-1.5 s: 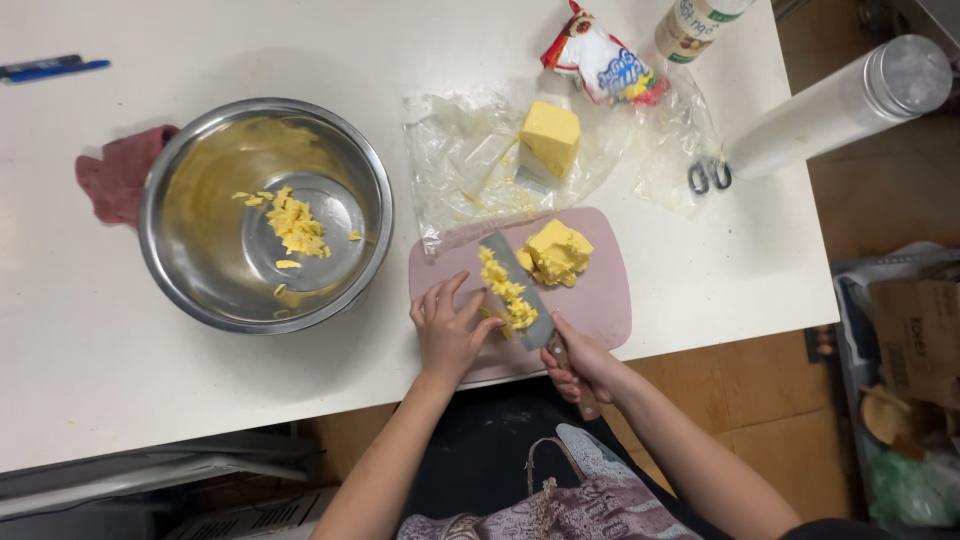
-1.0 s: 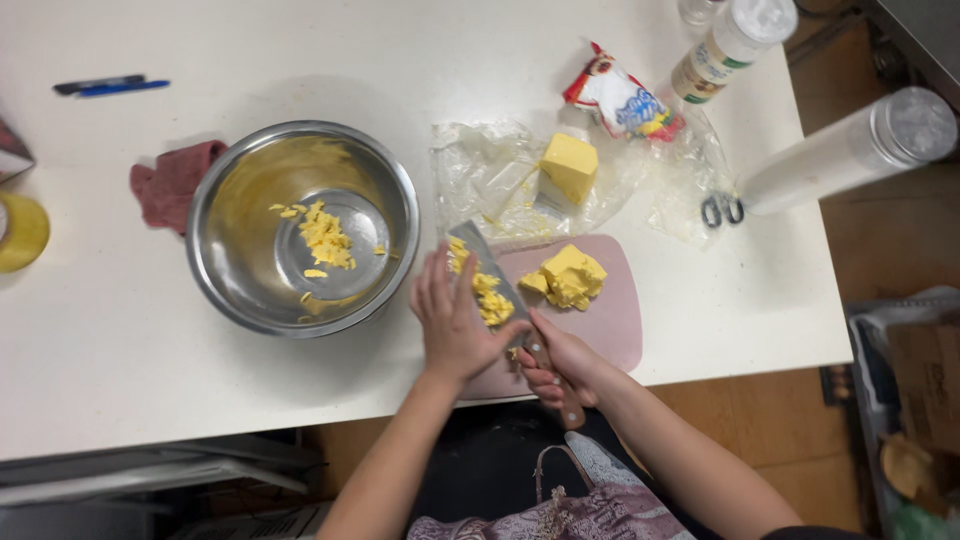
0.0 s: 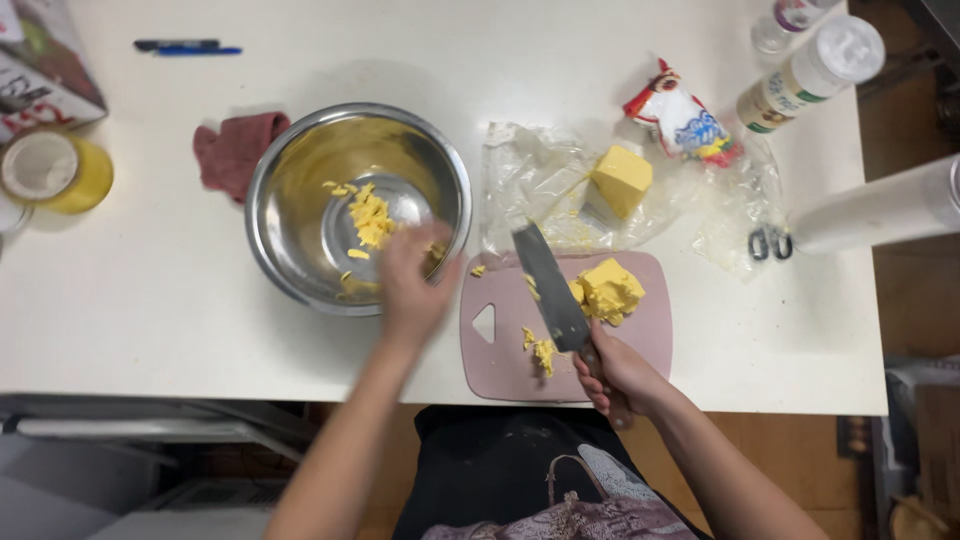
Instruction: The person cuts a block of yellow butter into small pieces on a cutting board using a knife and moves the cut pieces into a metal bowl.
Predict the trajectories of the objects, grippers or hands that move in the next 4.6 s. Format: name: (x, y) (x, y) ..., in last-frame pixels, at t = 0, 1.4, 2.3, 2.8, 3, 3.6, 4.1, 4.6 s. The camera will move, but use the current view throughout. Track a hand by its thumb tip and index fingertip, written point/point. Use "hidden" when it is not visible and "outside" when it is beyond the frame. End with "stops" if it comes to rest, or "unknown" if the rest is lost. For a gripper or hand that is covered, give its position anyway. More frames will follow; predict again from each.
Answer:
wooden-handled kitchen knife: (564, 321) (512, 303) (519, 299) (564, 310) (581, 331) (572, 335) (559, 322) (590, 353)
left hand: (462, 260)/(444, 236) (490, 269)/(454, 238) (419, 248)/(398, 225) (495, 304)/(491, 285) (482, 278)/(477, 257) (480, 290)/(472, 270) (467, 289)/(466, 269) (516, 348)/(519, 334)
right hand: (596, 318)/(592, 371) (536, 286)/(539, 347) (541, 284)/(544, 339) (586, 299)/(578, 348) (602, 322)/(593, 370) (595, 325)/(588, 377) (583, 312)/(576, 367) (613, 346)/(600, 395)

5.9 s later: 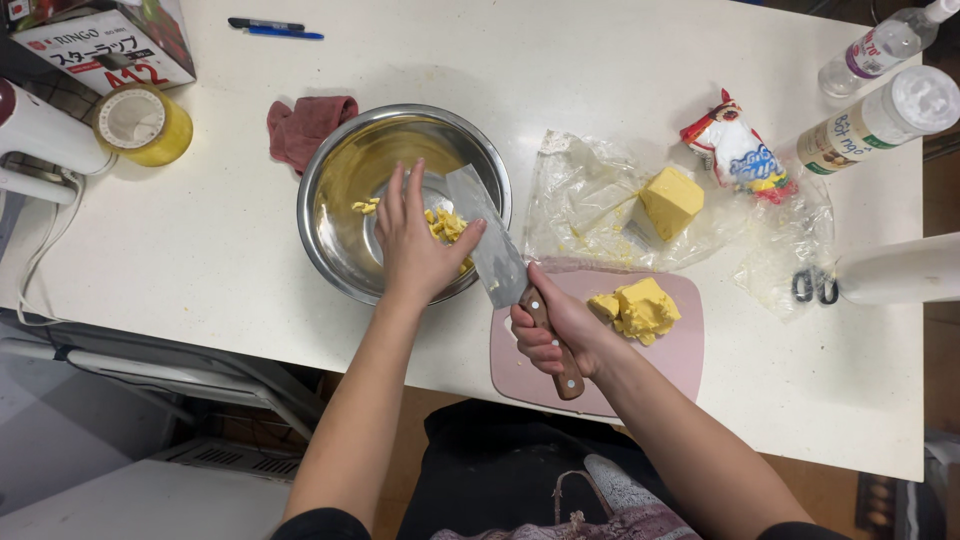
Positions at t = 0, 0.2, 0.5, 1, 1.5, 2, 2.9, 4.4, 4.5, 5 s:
wooden-handled kitchen knife: (510, 280) (512, 281) (526, 278) (630, 314) (688, 393) (687, 424) (627, 412) (598, 417) (598, 421) (599, 409)
small chunk of butter: (603, 305) (603, 305) (603, 305) (603, 305) (603, 305) (601, 342) (594, 396) stops
left hand: (483, 225)/(419, 160) (475, 220)/(416, 158) (439, 208)/(401, 174) (397, 216)/(401, 196) (569, 345)/(567, 325) (592, 360)/(591, 332) (578, 391)/(572, 385) (586, 364)/(580, 339) (589, 365)/(580, 338) (591, 349)/(581, 323)
right hand: (533, 262)/(533, 322) (536, 264)/(536, 325) (554, 268)/(546, 327) (659, 311)/(640, 364) (698, 413)/(695, 448) (706, 440)/(697, 480) (645, 420)/(656, 454) (611, 424)/(635, 442) (611, 426)/(633, 449) (613, 418)/(635, 441)

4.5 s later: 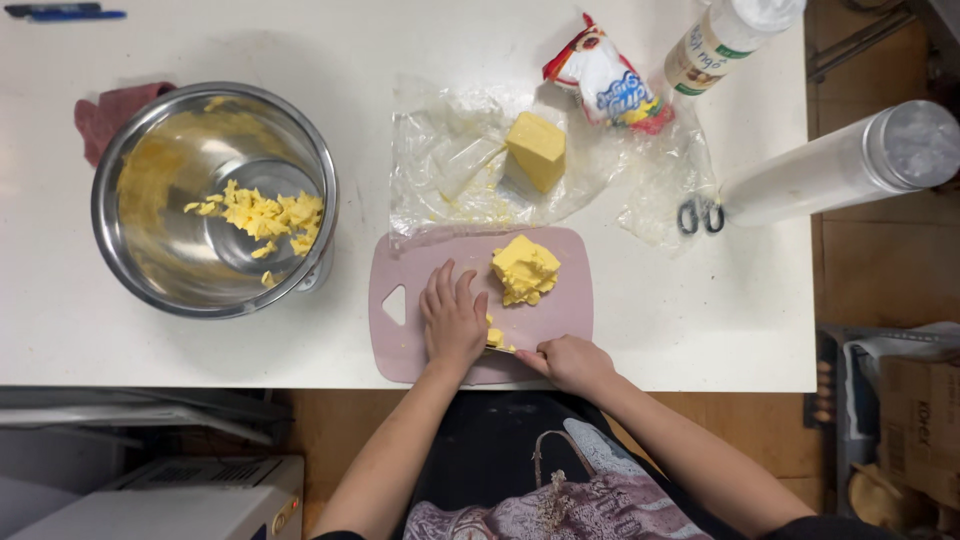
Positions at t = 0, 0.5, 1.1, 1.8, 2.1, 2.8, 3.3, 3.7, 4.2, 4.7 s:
wooden-handled kitchen knife: (506, 351) (505, 339) (511, 338) (510, 332) (506, 330) (511, 332) (510, 331) (501, 334) (494, 325) (493, 326)
left hand: (485, 296)/(470, 271) (485, 280)/(469, 255) (490, 275)/(474, 247) (486, 273)/(469, 246) (486, 269)/(466, 242) (487, 268)/(467, 237) (483, 271)/(468, 237) (481, 269)/(469, 235) stops
right hand: (516, 353)/(545, 370) (516, 345)/(547, 361) (524, 339)/(550, 359) (520, 339)/(550, 352) (517, 334)/(546, 354) (526, 336)/(552, 354) (520, 345)/(547, 355) (513, 341)/(538, 360) (505, 328)/(530, 350) (503, 334)/(531, 353)

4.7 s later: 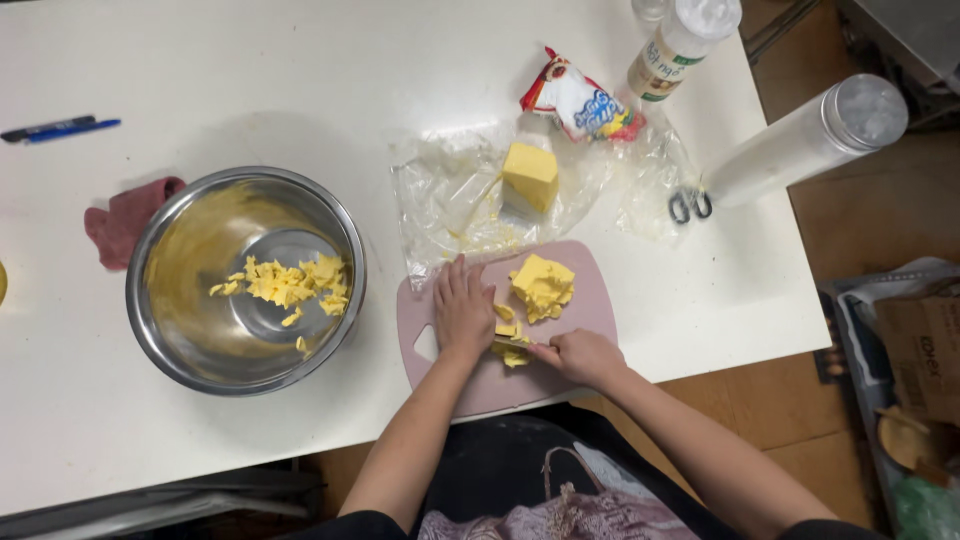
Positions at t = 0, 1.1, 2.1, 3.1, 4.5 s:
left hand: (493, 290)/(479, 262) (495, 281)/(478, 255) (490, 274)/(475, 249) (498, 281)/(480, 252) (515, 275)/(505, 243)

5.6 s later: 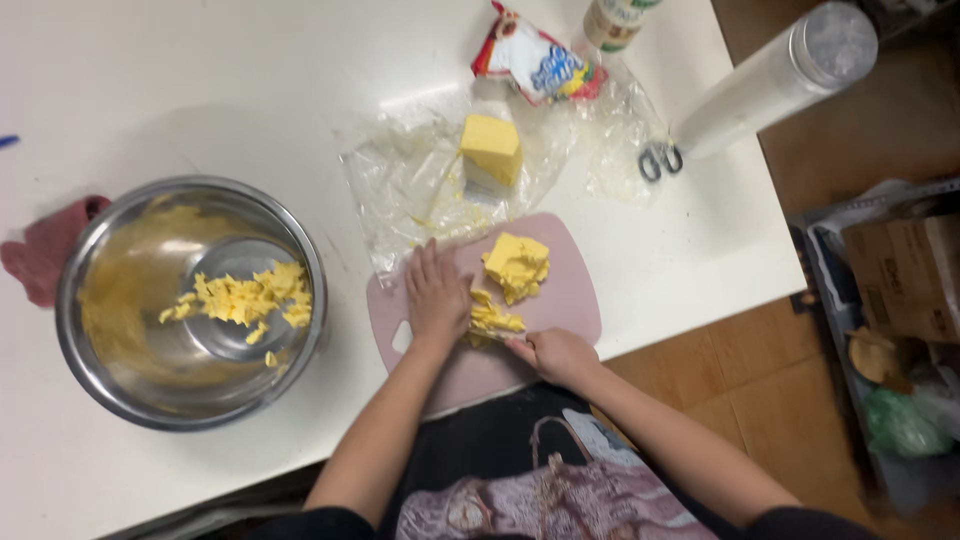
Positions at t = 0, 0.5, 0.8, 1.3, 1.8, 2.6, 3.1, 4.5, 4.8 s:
wooden-handled kitchen knife: (499, 336) (501, 341) (501, 348) (497, 349) (501, 347) (498, 333) (511, 326) (524, 335) (523, 334)
left hand: (470, 275)/(449, 243) (482, 278)/(465, 245) (471, 283)/(455, 249) (467, 284)/(445, 253) (463, 293)/(440, 263) (460, 297)/(436, 270) (473, 288)/(450, 263) (479, 298)/(460, 274) (483, 287)/(464, 265)
right hand: (510, 343)/(535, 357) (513, 345)/(535, 364) (514, 353)/(535, 373) (512, 352)/(536, 368) (517, 353)/(548, 365) (511, 335)/(544, 336) (525, 327)/(556, 329) (541, 336)/(570, 339) (540, 334)/(568, 337)

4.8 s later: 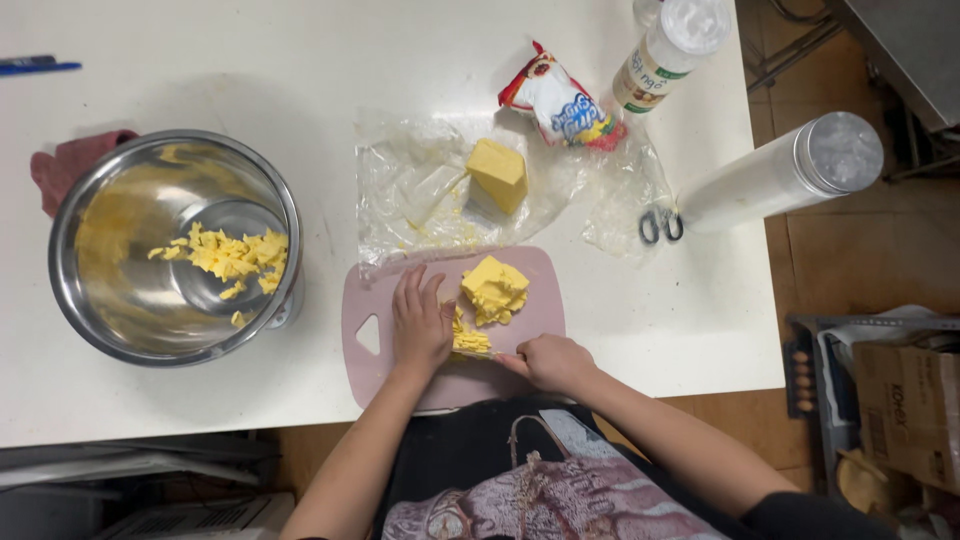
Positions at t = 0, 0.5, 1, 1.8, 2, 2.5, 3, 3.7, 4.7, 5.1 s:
wooden-handled kitchen knife: (483, 355) (471, 326) (461, 322) (474, 325) (472, 324) (470, 324) (468, 326) (471, 331) (463, 347) (458, 343)
left hand: (453, 300)/(438, 275) (449, 260)/(445, 230) (450, 260)/(447, 229) (457, 261)/(450, 224) (458, 256)/(450, 221) (455, 258)/(446, 221) (462, 265)/(456, 230) (461, 275)/(455, 239) (448, 290)/(441, 251) (445, 273)/(438, 237)
right hand: (498, 359)/(527, 370) (484, 334)/(510, 351) (475, 331)/(499, 356) (487, 334)/(508, 362) (479, 329)/(496, 354) (478, 332)/(497, 358) (478, 334)/(497, 354) (480, 341)/(506, 366) (475, 354)/(503, 380) (474, 358)/(488, 383)

